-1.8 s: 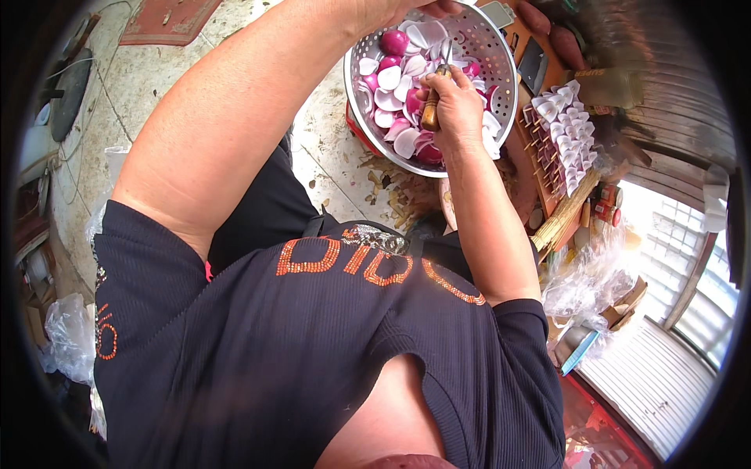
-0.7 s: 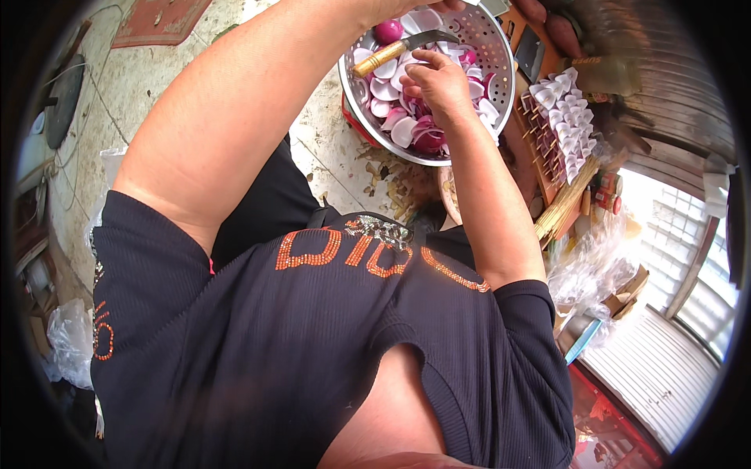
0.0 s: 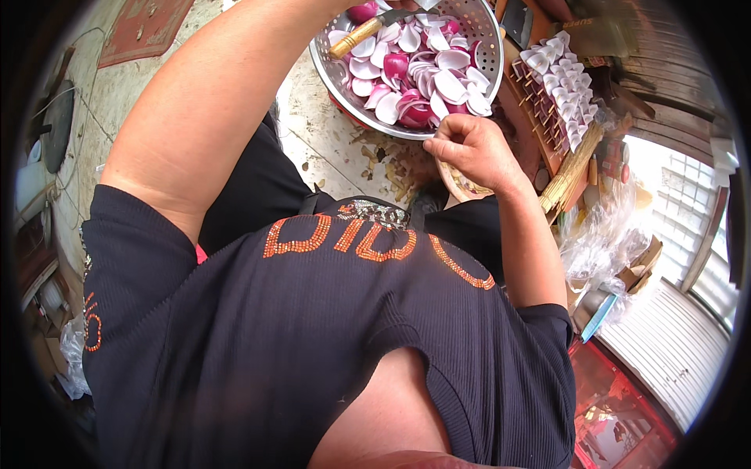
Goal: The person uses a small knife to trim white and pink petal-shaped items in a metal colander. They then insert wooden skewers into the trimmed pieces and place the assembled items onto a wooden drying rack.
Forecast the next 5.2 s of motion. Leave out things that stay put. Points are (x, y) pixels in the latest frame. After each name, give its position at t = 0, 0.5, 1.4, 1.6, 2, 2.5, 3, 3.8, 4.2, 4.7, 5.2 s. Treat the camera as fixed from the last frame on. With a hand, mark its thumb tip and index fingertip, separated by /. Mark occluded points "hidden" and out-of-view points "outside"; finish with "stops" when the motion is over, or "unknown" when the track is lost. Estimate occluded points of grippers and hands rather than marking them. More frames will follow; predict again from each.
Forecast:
small bunch of wooden skewers: hidden hidden hidden hidden (582, 192) (582, 192) (577, 175) (611, 160) (497, 52) (468, 58) (471, 61)
white-pink onion petal: hidden hidden hidden (387, 5) (465, 30) (467, 36) (464, 48) (477, 8) (478, 3) outside outside
left hand: outside (389, 9)/(401, 4) (363, 7)/(368, 2) (379, 1)/outside (465, 26)/(473, 21) (469, 36)/(476, 26) (466, 45)/(472, 35) (478, 4)/outside outside outside outside
right hand: (434, 145)/(445, 150) (442, 189)/(433, 167) (432, 187)/(425, 173) (437, 186)/(429, 173) (449, 179)/(449, 165) (575, 196)/(575, 195) (560, 182)/(562, 189) (596, 170)/(590, 164) (506, 97)/(507, 90) (492, 97)/(496, 88) (501, 91)/(499, 89)

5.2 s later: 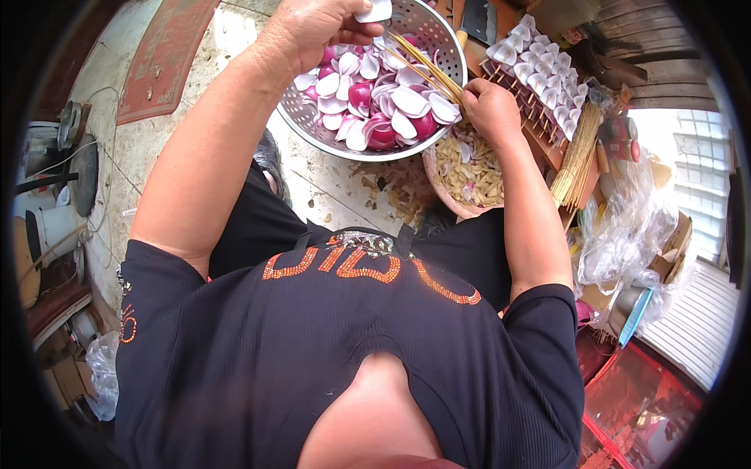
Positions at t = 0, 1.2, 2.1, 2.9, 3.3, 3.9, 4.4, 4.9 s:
wooden skewer: hidden (415, 67) (421, 74) (450, 83) (466, 78) (422, 68) (405, 52) (407, 56)
white-pink onion petal: (373, 9) outside hidden (457, 89) (469, 86) (448, 110) (446, 118) (447, 121)
left hand: (365, 2)/outside outside (391, 26)/(384, 13) (443, 84)/(438, 73) (401, 83)/(397, 70) outside outside outside
right hand: (469, 93)/(468, 92) (445, 119)/(439, 118) (440, 112)/(433, 112) (464, 111)/(456, 104) (480, 108)/(471, 102) (464, 140)/(456, 130) (462, 146)/(454, 134) (461, 149)/(455, 135)

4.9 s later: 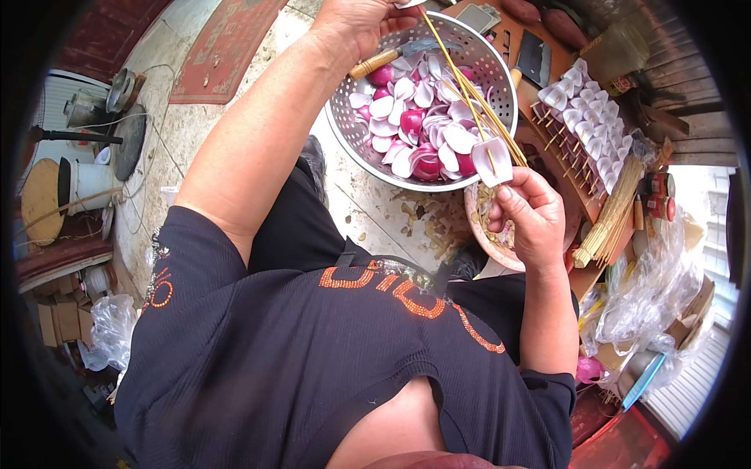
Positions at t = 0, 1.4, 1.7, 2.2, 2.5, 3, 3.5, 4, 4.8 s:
wooden skewer: (460, 90) (489, 105) (510, 100) (501, 105) (488, 103) (461, 92) (465, 99) (475, 98) (513, 97)
white-pink onion petal: (492, 161) (499, 138) (519, 133) (511, 138) (505, 149) (493, 157) (491, 161) (495, 156) (523, 134)
white-pink onion petal: (408, 4) (488, 96) (508, 92) (499, 97) (490, 105) (473, 113) (474, 118) (480, 113) (512, 94)
white-pink onion petal: hidden hidden hidden (458, 131) (454, 108) (444, 66) (430, 18) (453, 40) hidden
left hand: outside (486, 95)/(479, 83) (463, 104)/(460, 90) (453, 114)/(448, 107) (429, 12)/(431, 8) (403, 0)/outside (418, 9)/outside (450, 38)/(453, 31) (462, 89)/(458, 88)
right hand: (501, 191)/(498, 176) (510, 165)/(503, 156) (527, 163)/(519, 156) (520, 166)/(512, 158) (515, 179)/(510, 170) (504, 186)/(499, 175) (502, 188)/(497, 177) (503, 185)/(499, 172) (532, 166)/(523, 156)

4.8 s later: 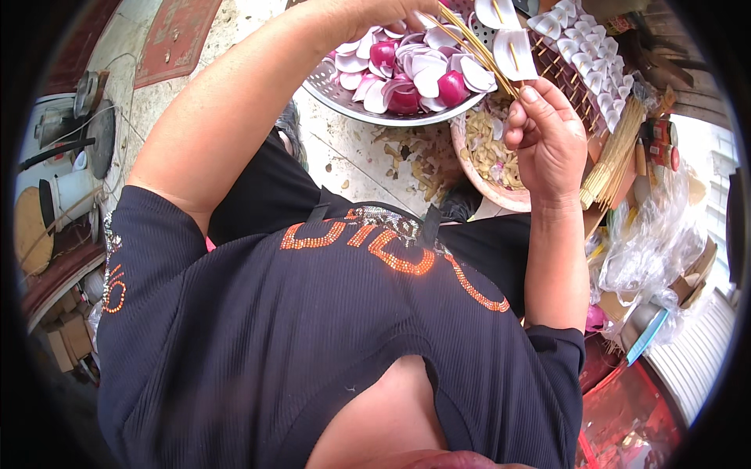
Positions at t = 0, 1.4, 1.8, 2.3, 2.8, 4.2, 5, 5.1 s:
wooden skewer: (498, 14) (425, 3) (428, 9) (429, 10) (430, 6) (613, 104) (618, 100) (618, 100)
white-pink onion petal: (514, 55) (477, 73) (471, 80) (469, 79) (465, 70) (608, 113) stops
white-pink onion petal: (496, 11) (442, 22) (441, 28) (440, 29) (439, 21) (619, 99) stops
white-pink onion petal: hidden outside outside outside outside (625, 85) stops
white-pink onion petal: hidden outside outside outside outside (631, 75) stops
left hand: (436, 11)/(431, 10) outside outside outside outside outside (417, 13)/(419, 7) (419, 34)/(422, 27)
right hand: (527, 91)/(515, 80) (498, 113)/(490, 101) (489, 116)/(483, 104) (486, 115)/(479, 104) (485, 109)/(478, 99) (605, 127)/(598, 127) (498, 71)/(505, 67) (499, 70)/(502, 66)

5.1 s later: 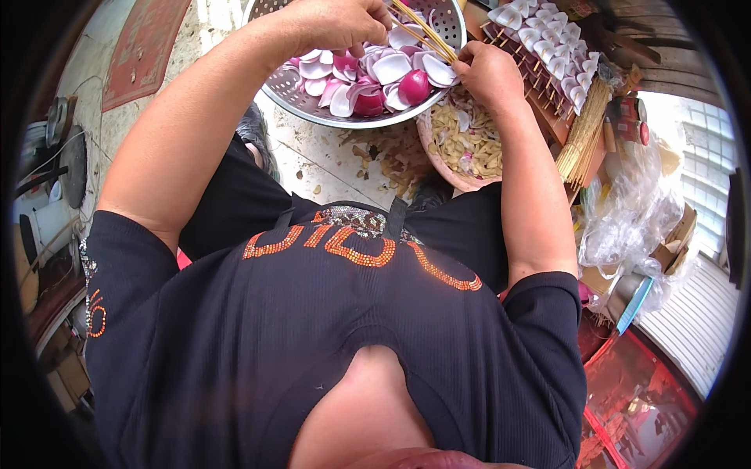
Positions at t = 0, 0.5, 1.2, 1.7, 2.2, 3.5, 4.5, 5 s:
wooden skewer: hidden (422, 35) (397, 10) (390, 12) (393, 18) (424, 24) (387, 22) (378, 7)
white-pink onion petal: hidden hidden outside outside outside (432, 30) (417, 58) (421, 57)
left hand: (381, 36)/(383, 29) (385, 63)/(405, 48) outside outside outside (424, 31)/(421, 19) outside outside
right hand: (461, 64)/(465, 60) (459, 62)/(462, 58) (440, 63)/(443, 63) (443, 76)/(446, 78) (440, 80)/(441, 82) (438, 53)/(436, 48) (432, 83)/(428, 78) (433, 82)/(435, 77)

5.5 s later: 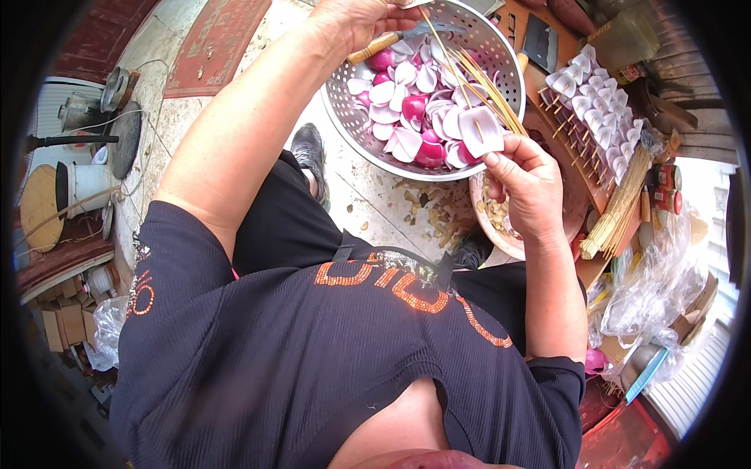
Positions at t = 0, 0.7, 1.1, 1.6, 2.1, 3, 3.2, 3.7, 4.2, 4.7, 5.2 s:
wooden skewer: (454, 75) (473, 78) (502, 68) (488, 78) (470, 71) (451, 68) (451, 68) (451, 73) (468, 72) (474, 69) (492, 81)
white-pink onion petal: (481, 131) (486, 113) (513, 102) (501, 109) (493, 117) (485, 127) (483, 127) (475, 129) (482, 118) (488, 113) (505, 124)
white-pink onion petal: (413, 4) (474, 71) (502, 64) (486, 73) (474, 75) (462, 84) (461, 84) (457, 84) (470, 73) (476, 72) (494, 83)
white-pink onion petal: hidden (431, 154) (431, 154) (448, 132) (421, 24) hidden hidden hidden (456, 26) (464, 36) (490, 54)
left hand: outside (470, 71)/(463, 63) (452, 39)/(451, 43) (436, 130)/(442, 125) (406, 18)/(400, 7) outside outside outside (442, 17)/(441, 3) (448, 28)/(438, 16) unknown
right hand: (487, 154)/(489, 151) (492, 135)/(493, 131) (520, 126)/(517, 121) (511, 135)/(507, 132) (503, 139)/(500, 139) (496, 151)/(493, 146) (494, 150)/(490, 144) (482, 153)/(481, 146) (485, 144)/(485, 137) (494, 138)/(491, 133) (512, 149)/(510, 141)

